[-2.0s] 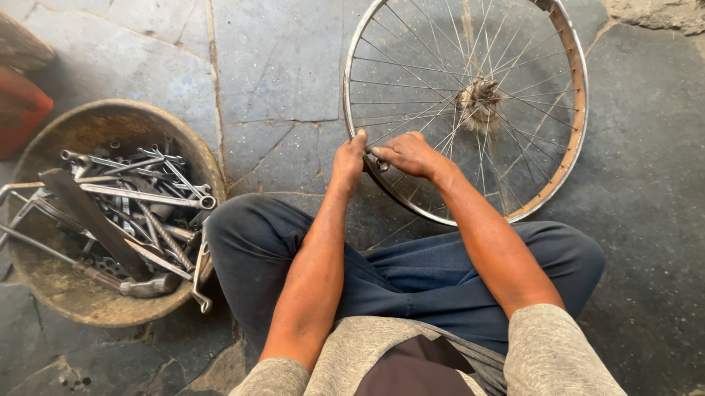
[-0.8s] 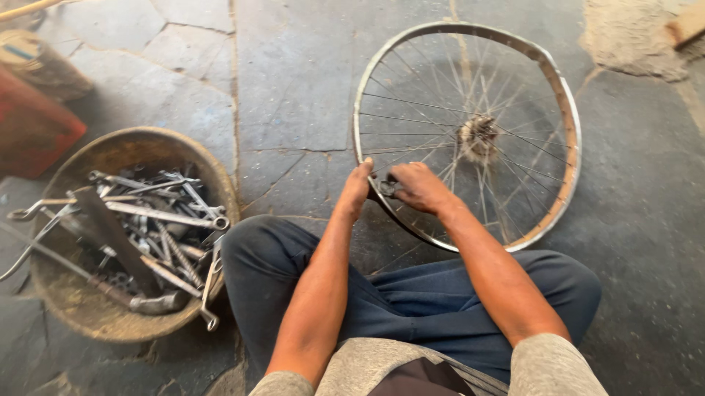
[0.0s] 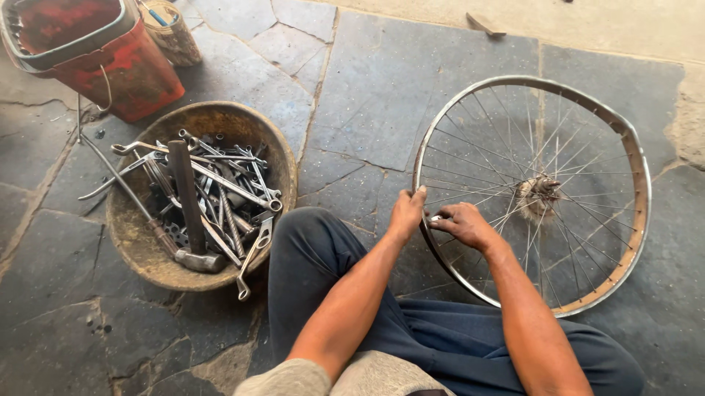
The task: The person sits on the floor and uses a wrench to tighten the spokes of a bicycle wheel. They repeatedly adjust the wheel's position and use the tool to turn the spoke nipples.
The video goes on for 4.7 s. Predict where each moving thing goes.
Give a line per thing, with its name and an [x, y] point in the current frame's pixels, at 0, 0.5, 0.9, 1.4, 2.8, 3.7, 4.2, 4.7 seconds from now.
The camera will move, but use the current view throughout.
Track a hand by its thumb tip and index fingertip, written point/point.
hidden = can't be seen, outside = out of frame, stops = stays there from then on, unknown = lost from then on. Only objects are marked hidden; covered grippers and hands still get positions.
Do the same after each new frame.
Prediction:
bent metal bicycle wheel: [533, 196] [529, 194] [526, 195] [518, 189] [517, 189] [524, 193] [524, 192] [528, 198]
small round spoke wrench: [434, 221] [446, 197] [482, 213] [447, 241] [432, 244] [437, 244] [437, 244] [436, 251]
left hand: [422, 191]/[416, 199] [417, 225]/[413, 213] [417, 226]/[412, 219] [415, 235]/[412, 227] [407, 228]/[403, 225] [413, 229]/[408, 223] [413, 226]/[414, 233] [413, 224]/[409, 224]
right hand: [432, 224]/[433, 218] [451, 195]/[450, 198] [482, 213]/[482, 207] [453, 241]/[451, 236] [440, 243]/[437, 239] [447, 244]/[443, 239] [446, 242]/[443, 240] [447, 251]/[444, 248]

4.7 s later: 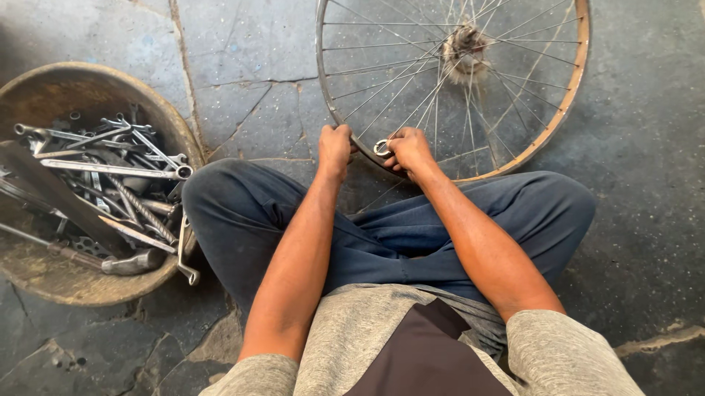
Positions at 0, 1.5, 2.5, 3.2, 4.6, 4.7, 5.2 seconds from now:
small round spoke wrench: [382, 147] [391, 145] [386, 128] [364, 116] [375, 103] [369, 109] [361, 111]
left hand: [348, 129]/[346, 130] [353, 109]/[346, 124] [376, 117]/[370, 119] [357, 104]/[348, 104] [363, 97]/[357, 91] [362, 101]/[353, 93] [356, 103]/[349, 88]
right hand: [392, 143]/[389, 141] [396, 135]/[391, 143] [383, 109]/[393, 133] [368, 131]/[361, 98] [373, 112]/[375, 93] [368, 120]/[365, 100] [364, 110]/[370, 105]

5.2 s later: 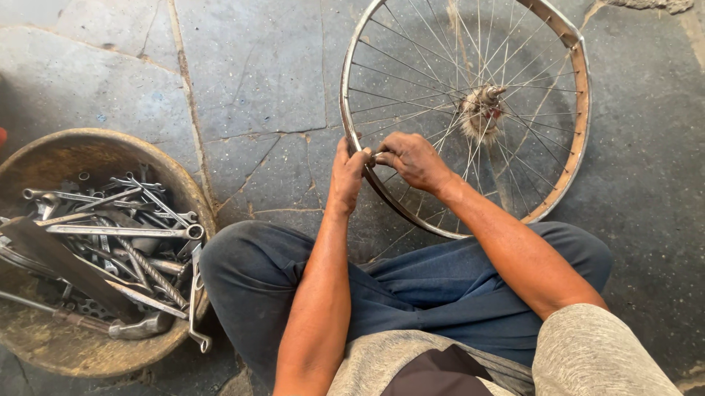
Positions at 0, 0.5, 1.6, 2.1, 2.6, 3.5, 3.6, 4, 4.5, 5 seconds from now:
bent metal bicycle wheel: [468, 110] [467, 111] [469, 110] [463, 95] [468, 102] stops
small round spoke wrench: [372, 160] [381, 160] [375, 163] [392, 159] [388, 157] [403, 147] [402, 157] [399, 150] [441, 158] [440, 162]
left hand: [367, 151]/[359, 134] [372, 156]/[359, 140] [366, 153]/[359, 153] [370, 145]/[368, 141] [360, 140]/[368, 137] [367, 151]/[360, 140] [366, 150]/[360, 140] [362, 149]/[359, 143] [381, 157]/[361, 123] [395, 192]/[378, 163]
right hand: [376, 159]/[381, 153] [378, 147]/[385, 141] [383, 158]/[382, 150] [391, 165]/[401, 171] [397, 173]/[390, 143] [400, 150]/[389, 143] [399, 156]/[385, 139] [399, 149]/[390, 138] [441, 147]/[436, 140] [436, 159]/[433, 153]

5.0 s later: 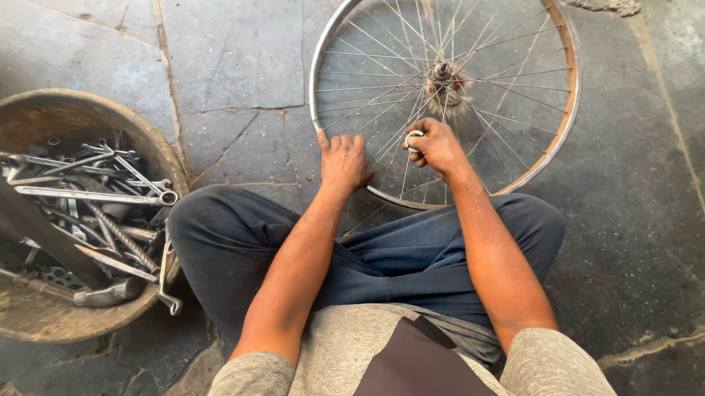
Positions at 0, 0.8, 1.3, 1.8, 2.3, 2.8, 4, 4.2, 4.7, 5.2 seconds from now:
small round spoke wrench: [414, 141] [394, 186] [411, 196] [421, 199] [411, 202] [404, 200] [370, 167] [372, 165] [375, 162] [363, 157]
left hand: [372, 172]/[356, 143] [357, 152]/[356, 147] [375, 155]/[373, 154] [390, 169]/[388, 173] [384, 168]/[382, 170] [378, 160]/[377, 163] [365, 167]/[346, 149] [366, 157]/[345, 143] [373, 156]/[346, 145] [355, 144]/[331, 127]
right hand: [410, 137]/[407, 132] [388, 181]/[387, 179] [410, 192]/[408, 186] [421, 184]/[420, 189] [411, 187]/[414, 196] [403, 191]/[401, 198] [369, 157]/[399, 151] [371, 152]/[396, 146] [378, 134]/[382, 117] [369, 156]/[365, 141]

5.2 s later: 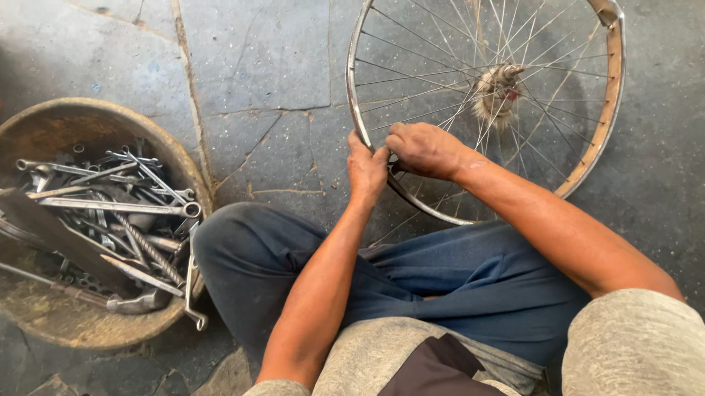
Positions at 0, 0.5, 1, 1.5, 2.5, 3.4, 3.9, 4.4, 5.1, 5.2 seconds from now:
bent metal bicycle wheel: [487, 93] [490, 90] [491, 83] [492, 84] [495, 81] [500, 81] [496, 75] [492, 68] [503, 77] [503, 75]
small round spoke wrench: [393, 163] [381, 143] [387, 134] [398, 146] [389, 136] [384, 144] [395, 139] [406, 135] [401, 132] [400, 136]
left hand: [384, 146]/[358, 127] [375, 131]/[356, 114] [375, 122]/[356, 109] [385, 141]/[355, 108] [381, 131]/[349, 109] [375, 135]/[362, 132] [380, 138]/[368, 125] [400, 150]/[369, 105] [377, 133]/[373, 118] [378, 133]/[374, 123]
right hand: [399, 161]/[396, 146] [389, 149]/[387, 133] [385, 135]/[390, 140] [386, 134]/[400, 150] [386, 125]/[395, 130] [388, 156]/[392, 134] [396, 137]/[397, 132] [410, 141]/[414, 144] [401, 147]/[396, 121] [405, 141]/[399, 124]

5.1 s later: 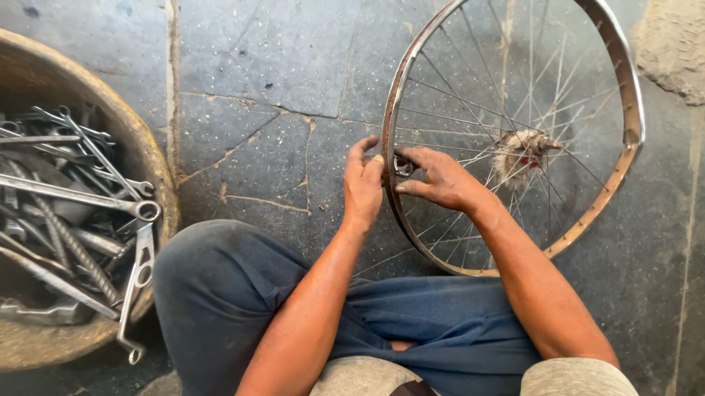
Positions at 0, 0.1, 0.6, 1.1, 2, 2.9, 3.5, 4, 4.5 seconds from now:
bent metal bicycle wheel: [513, 137] [513, 136] [514, 141] [512, 136] [509, 141] [507, 146] [508, 144] [504, 142] [499, 140]
small round spoke wrench: [403, 166] [400, 168] [409, 162] [484, 186] [430, 190] [401, 188] [407, 188] [416, 211] [416, 207]
left hand: [378, 160]/[376, 141] [379, 160]/[376, 148] [391, 170]/[387, 156] [395, 169]/[393, 161] [375, 161]/[364, 157] [385, 160]/[371, 145] [391, 162]/[378, 144] [404, 167]/[397, 172] [406, 177]/[404, 162]
right hand: [399, 182]/[399, 152] [405, 176]/[401, 155] [417, 152]/[416, 142] [491, 177]/[493, 166] [442, 173]/[425, 182] [410, 188]/[403, 185] [409, 176]/[412, 180] [420, 205]/[419, 203] [417, 196]/[421, 202]

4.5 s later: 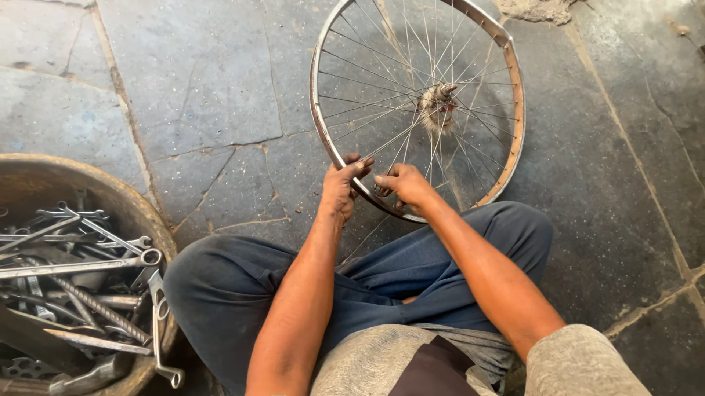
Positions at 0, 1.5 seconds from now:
small round spoke wrench: [382, 188] [351, 178]
left hand: [360, 165]/[356, 155] [345, 176]/[345, 170]
right hand: [378, 178]/[384, 183] [361, 180]/[356, 163]

